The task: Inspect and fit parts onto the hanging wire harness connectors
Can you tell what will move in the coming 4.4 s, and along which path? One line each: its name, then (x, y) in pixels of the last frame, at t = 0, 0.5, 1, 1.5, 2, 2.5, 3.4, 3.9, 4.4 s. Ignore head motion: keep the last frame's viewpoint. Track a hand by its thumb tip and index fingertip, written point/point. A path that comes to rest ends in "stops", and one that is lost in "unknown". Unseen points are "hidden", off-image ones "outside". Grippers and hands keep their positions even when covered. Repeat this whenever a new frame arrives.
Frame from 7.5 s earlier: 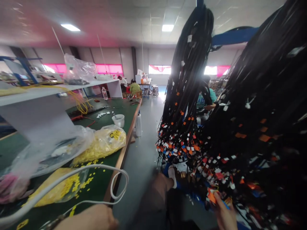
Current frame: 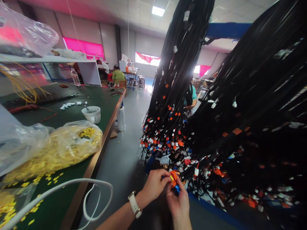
handful of small yellow plastic inserts: (171, 178) (171, 177) (170, 180) (166, 177) (161, 173) (157, 169) (165, 186) (170, 181) (171, 181)
left hand: (170, 178)/(173, 178) (169, 176)/(170, 176) (173, 186)/(176, 176) (173, 184)/(177, 178) (172, 182)/(175, 177) (160, 175)/(159, 166) (171, 173)/(174, 179) (174, 184)/(174, 182) (171, 181)/(171, 181)

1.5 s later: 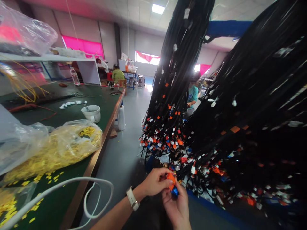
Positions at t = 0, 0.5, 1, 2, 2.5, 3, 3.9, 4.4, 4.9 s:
black wire harness with orange, blue and white connectors: (172, 183) (172, 182) (173, 178) (176, 179) (176, 178) (172, 176) stops
handful of small yellow plastic inserts: (166, 176) (161, 172) (157, 168) (165, 184) (170, 180) (171, 180) (170, 179) (170, 178) hidden
left hand: (172, 182)/(176, 177) (172, 181)/(175, 176) (160, 174)/(159, 165) (170, 172)/(174, 177) (174, 182)/(174, 181) (171, 180)/(171, 180) (170, 178)/(168, 180) (169, 179)/(168, 183) (169, 179)/(166, 183)
right hand: (172, 179)/(174, 178) (172, 179)/(173, 177) (179, 178)/(177, 176) (181, 177)/(175, 175) (180, 176)/(173, 178) (177, 173)/(174, 173) (178, 174)/(176, 174) (176, 173)/(172, 174) (175, 174)/(171, 173)

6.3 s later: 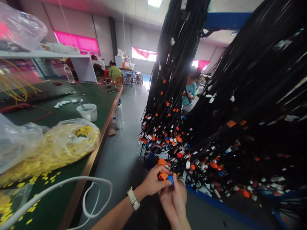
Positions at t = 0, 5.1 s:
black wire harness with orange, blue and white connectors: (167, 177) (175, 176)
right hand: (172, 173)/(168, 169) (180, 173)/(175, 172)

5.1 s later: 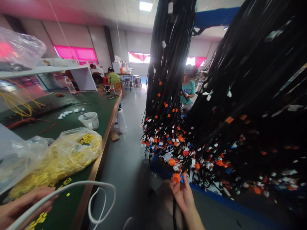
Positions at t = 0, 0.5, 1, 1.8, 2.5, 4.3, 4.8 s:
black wire harness with orange, blue and white connectors: (179, 178) (180, 178) (179, 178) (176, 171) (177, 174) (174, 191) (175, 190)
right hand: (184, 174)/(179, 173) (187, 174)/(180, 173) (187, 175)/(181, 173) (181, 171)/(179, 169) (182, 172)/(178, 170) (180, 193)/(173, 198) (185, 193)/(179, 196)

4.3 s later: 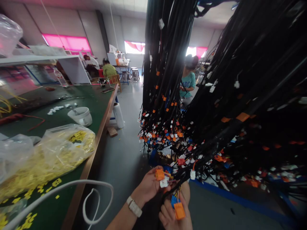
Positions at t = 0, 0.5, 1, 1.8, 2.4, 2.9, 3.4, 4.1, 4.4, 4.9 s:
black wire harness with orange, blue and white connectors: (172, 191) (173, 190) (175, 186) (175, 181) (175, 182) (178, 186) stops
left hand: (164, 174)/(163, 170) (161, 174)/(161, 173) (164, 177)/(163, 178) (170, 184)/(169, 186) (170, 182)/(168, 182) (175, 192)/(175, 191) (175, 194)/(175, 193) stops
right hand: (178, 193)/(170, 199) (183, 192)/(176, 196) (189, 190)/(188, 186) (175, 193)/(172, 183) (175, 192)/(173, 183) (177, 194)/(175, 186) stops

